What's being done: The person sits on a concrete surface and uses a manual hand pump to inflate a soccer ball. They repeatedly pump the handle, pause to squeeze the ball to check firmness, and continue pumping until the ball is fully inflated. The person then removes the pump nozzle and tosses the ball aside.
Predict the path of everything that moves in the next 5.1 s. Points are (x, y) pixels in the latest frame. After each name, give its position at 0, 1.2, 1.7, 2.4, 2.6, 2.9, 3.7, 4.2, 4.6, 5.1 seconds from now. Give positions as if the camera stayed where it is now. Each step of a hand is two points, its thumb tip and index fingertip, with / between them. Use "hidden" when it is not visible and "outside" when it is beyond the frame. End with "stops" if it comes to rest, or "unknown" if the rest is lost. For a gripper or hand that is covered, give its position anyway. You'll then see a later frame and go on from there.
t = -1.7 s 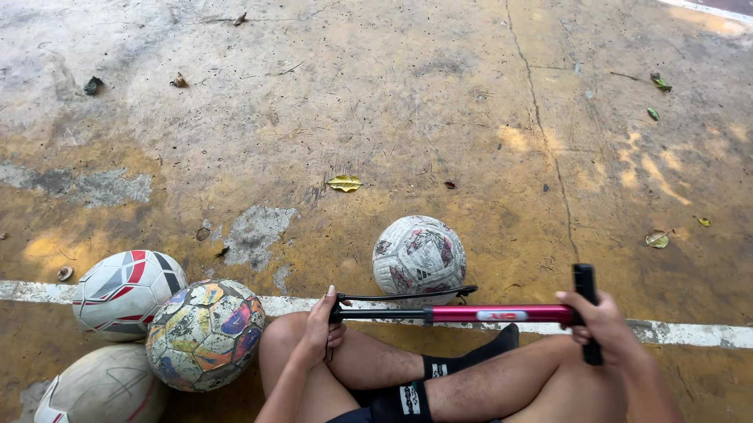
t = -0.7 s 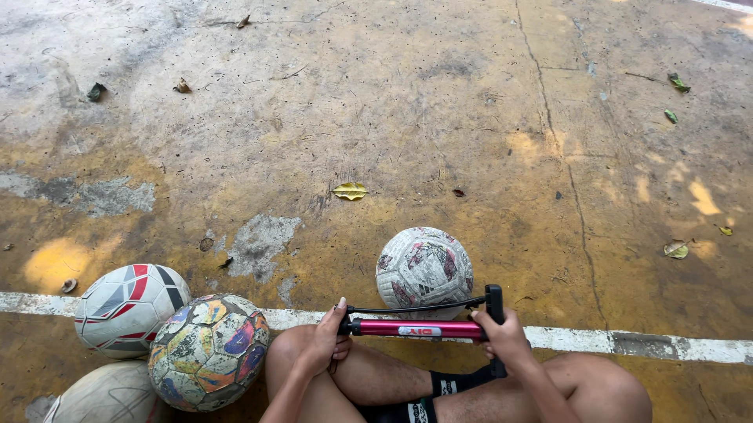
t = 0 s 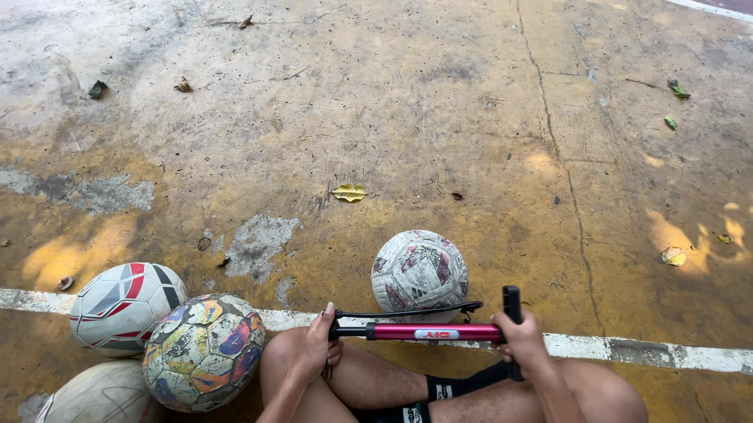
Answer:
red and black hand pump: (426, 331) (423, 318) (422, 331) (419, 330) (401, 328) (427, 326) (400, 328) (461, 327) (447, 328) (418, 329)
right hand: (492, 316)/(497, 323) (489, 298)/(494, 304) (480, 316)/(485, 322) (480, 316)/(484, 325) (455, 314)/(472, 326) (493, 309)/(500, 317) (456, 314)/(467, 326) (546, 312)/(558, 318) (525, 311)/(536, 315) (473, 311)/(483, 319)

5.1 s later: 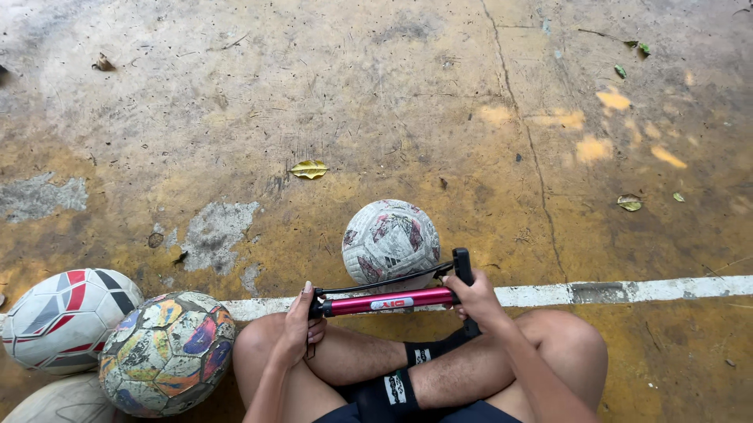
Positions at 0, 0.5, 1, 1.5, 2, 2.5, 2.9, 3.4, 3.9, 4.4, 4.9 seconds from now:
red and black hand pump: (392, 301) (448, 290) (378, 301) (433, 290) (408, 296) (387, 300) (450, 286) (381, 303) (440, 291) (395, 301) (418, 295)
left hand: (309, 284)/(316, 302) (303, 282)/(306, 301) (301, 283)/(321, 290) (301, 280)/(321, 286) (304, 284)/(325, 289) (305, 280)/(329, 289) (303, 283)/(325, 285) (302, 283)/(323, 291) (301, 282)/(324, 287) (303, 283)/(323, 298) (300, 285)/(319, 292)
right hand: (443, 277)/(454, 283) (533, 264)/(547, 265) (429, 279)/(442, 289) (512, 264)/(524, 266) (471, 272)/(481, 276) (439, 281)/(448, 285) (535, 257)/(547, 255) (433, 281)/(442, 289) (520, 266)/(533, 261) (453, 283)/(461, 285) (488, 274)/(497, 273)

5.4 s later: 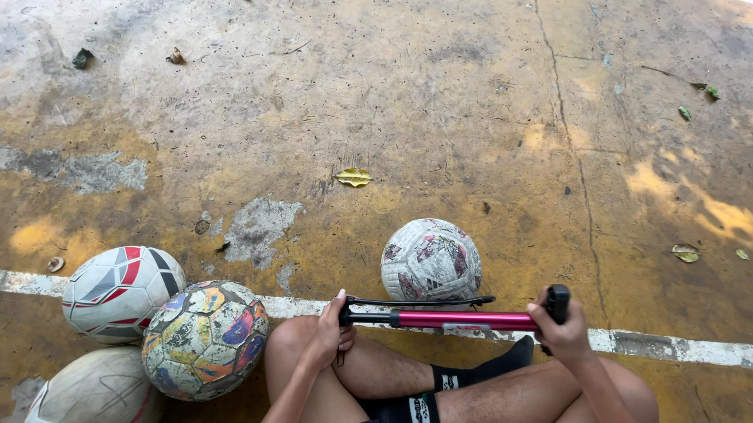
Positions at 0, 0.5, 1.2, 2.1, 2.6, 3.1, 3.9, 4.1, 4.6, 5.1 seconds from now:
red and black hand pump: (453, 320) (431, 319) (451, 325) (500, 324) (414, 319) (481, 323) (421, 322) (460, 322) (457, 318) (421, 325)
left hand: (343, 291)/(343, 311) (352, 289)/(350, 311) (340, 291)/(359, 303) (339, 286)/(362, 297) (330, 282)/(345, 299) (339, 286)/(359, 301) (340, 286)/(359, 301) (342, 288)/(353, 303) stops
right hand: (530, 309)/(536, 312) (490, 307)/(498, 313) (522, 313)/(532, 317) (600, 313)/(614, 319) (470, 307)/(478, 312) (576, 310)/(591, 316) (477, 309)/(484, 318) (538, 309)/(550, 312) (537, 301)/(550, 308) (481, 315)/(492, 325)

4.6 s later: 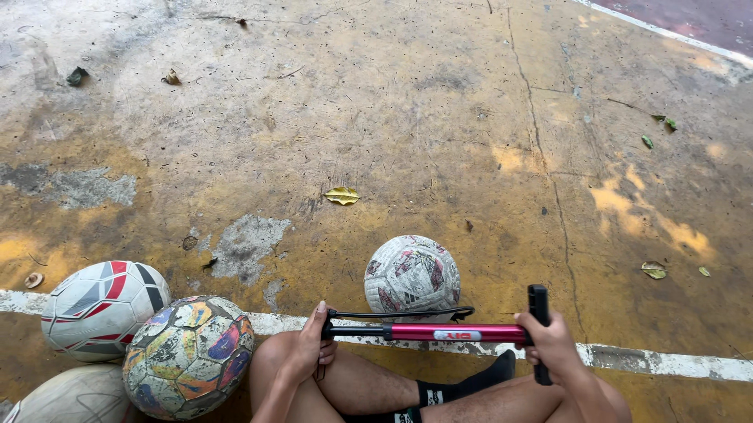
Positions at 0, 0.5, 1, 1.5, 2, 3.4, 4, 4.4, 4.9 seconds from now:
red and black hand pump: (440, 333) (406, 340) (465, 343) (394, 336) (458, 345) (470, 346) (394, 338) (425, 337) (441, 333)
right hand: (515, 315)/(528, 321) (463, 329)/(474, 338) (555, 332)/(567, 335) (450, 324)/(458, 339) (547, 335)/(559, 334) (561, 332)/(568, 342) (450, 330)/(455, 341) (490, 326)/(500, 331) (521, 318)/(530, 318)

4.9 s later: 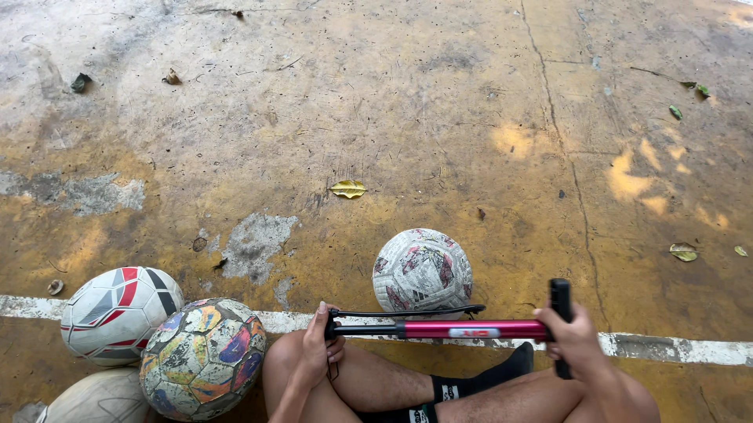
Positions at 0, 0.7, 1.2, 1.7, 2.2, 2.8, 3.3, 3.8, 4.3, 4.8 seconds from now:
red and black hand pump: (452, 329) (450, 337) (464, 329) (406, 328) (476, 333) (414, 334) (463, 332) (433, 336) (443, 338) (458, 330)
left hand: (322, 305)/(337, 314) (330, 307)/(344, 322) (328, 304)/(341, 317) (328, 299)/(332, 318) (332, 304)/(338, 320) (331, 299)/(344, 318) (335, 302)/(339, 320) (333, 303)/(347, 318) (340, 305)/(363, 316) (326, 301)/(351, 309)
right hand: (537, 311)/(546, 312) (521, 318)/(534, 329) (547, 312)/(560, 319) (459, 312)/(469, 319) (563, 311)/(575, 321) (467, 318)/(472, 330) (542, 314)/(554, 326) (495, 323)/(499, 330) (510, 323)/(519, 331) (539, 309)/(549, 319)

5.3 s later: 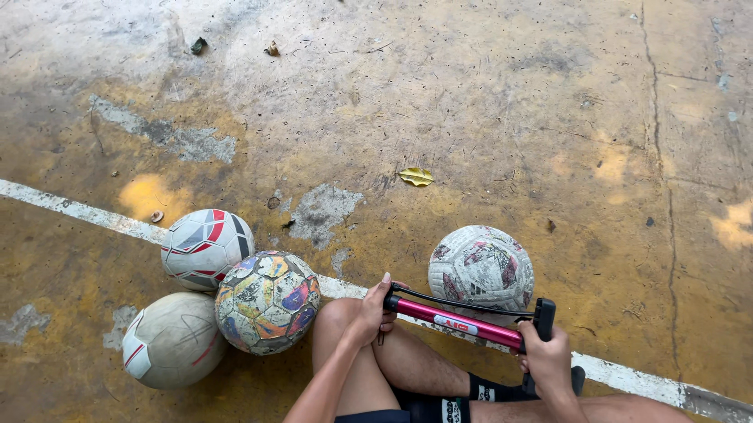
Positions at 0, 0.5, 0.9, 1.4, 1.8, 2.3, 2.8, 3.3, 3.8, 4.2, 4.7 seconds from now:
red and black hand pump: (459, 323) (536, 341) (483, 329) (464, 327) (536, 342) (475, 328) (480, 326) (518, 333) (452, 317) (484, 327) (522, 332)
right hand: (522, 322)/(528, 337) (653, 345)/(667, 356) (565, 331)/(573, 341) (529, 326)/(535, 342) (658, 352)/(675, 369) (554, 329)/(560, 341) (553, 324)/(561, 333) (623, 335)/(635, 344) (513, 314)/(523, 330) (557, 331)/(562, 338) (624, 340)/(638, 352)

